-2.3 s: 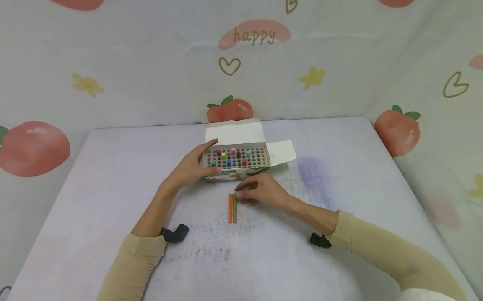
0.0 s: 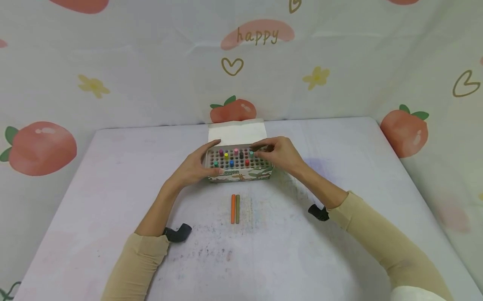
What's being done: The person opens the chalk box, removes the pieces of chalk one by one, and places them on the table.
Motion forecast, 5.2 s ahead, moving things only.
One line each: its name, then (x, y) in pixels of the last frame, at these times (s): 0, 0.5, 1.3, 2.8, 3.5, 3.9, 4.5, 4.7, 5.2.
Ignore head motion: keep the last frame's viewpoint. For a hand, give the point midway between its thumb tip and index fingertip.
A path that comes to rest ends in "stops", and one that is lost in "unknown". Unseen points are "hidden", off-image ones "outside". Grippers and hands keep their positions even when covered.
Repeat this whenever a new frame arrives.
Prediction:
mint green chalk stick: (251, 155) (251, 154) (251, 154) (253, 149) (254, 158) (252, 170) (251, 184) (249, 188) (246, 200)
right hand: (251, 152) (249, 154) (247, 155) (252, 143) (253, 148) (250, 159) (248, 171) (246, 176) (242, 186)

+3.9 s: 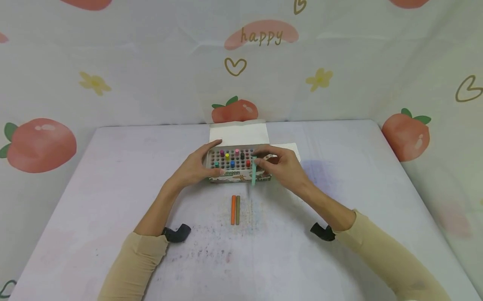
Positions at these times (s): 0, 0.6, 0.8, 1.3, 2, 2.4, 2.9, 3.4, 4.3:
mint green chalk stick: (254, 171) (253, 185) (251, 189) (248, 201) (244, 209) stops
right hand: (252, 160) (250, 173) (248, 177) (244, 187) (242, 196) (241, 197) (241, 195) (241, 187) (246, 165)

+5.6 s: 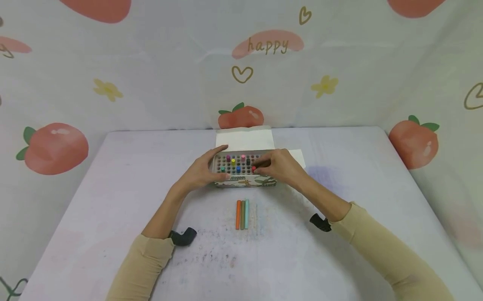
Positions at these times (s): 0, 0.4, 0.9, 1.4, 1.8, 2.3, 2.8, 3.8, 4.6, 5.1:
red chalk stick: (254, 169) (254, 169) (254, 168) (253, 167) (252, 167) (253, 165) (256, 163) (256, 174) (256, 191) (255, 202)
right hand: (252, 170) (251, 171) (250, 170) (250, 166) (249, 165) (250, 163) (253, 157) (254, 166) (253, 181) (251, 191)

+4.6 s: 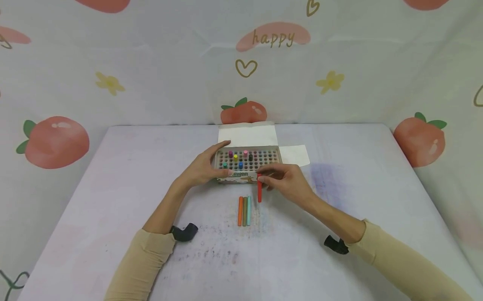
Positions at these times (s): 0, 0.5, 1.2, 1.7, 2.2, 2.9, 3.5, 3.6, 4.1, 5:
red chalk stick: (260, 188) (258, 200) (254, 209) stops
right hand: (256, 178) (254, 188) (251, 197) (251, 198) (252, 198) (253, 193) (254, 177) (253, 175) (253, 164) (252, 154)

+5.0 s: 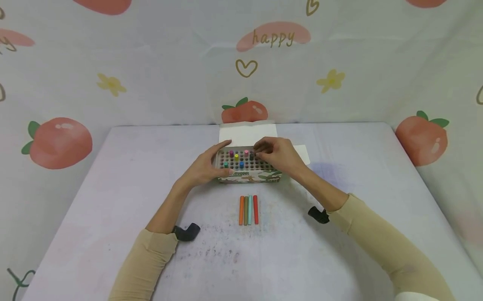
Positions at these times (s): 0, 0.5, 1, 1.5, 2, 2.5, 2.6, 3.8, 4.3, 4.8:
black chalk stick: (251, 156) (252, 157) (252, 157) (251, 156) (252, 154) (252, 153) (253, 152) (262, 166) (267, 177) (264, 190)
right hand: (253, 153) (250, 159) (249, 159) (249, 155) (250, 152) (250, 149) (252, 147) (260, 155) (264, 167) (261, 179)

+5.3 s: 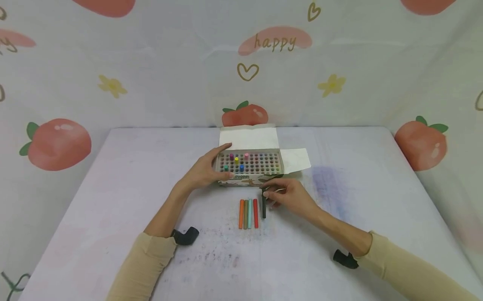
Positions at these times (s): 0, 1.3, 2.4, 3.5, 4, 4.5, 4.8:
black chalk stick: (264, 204) (260, 213) stops
right hand: (261, 193) (262, 199) (256, 181) (253, 155) (249, 155) (246, 157) (244, 157)

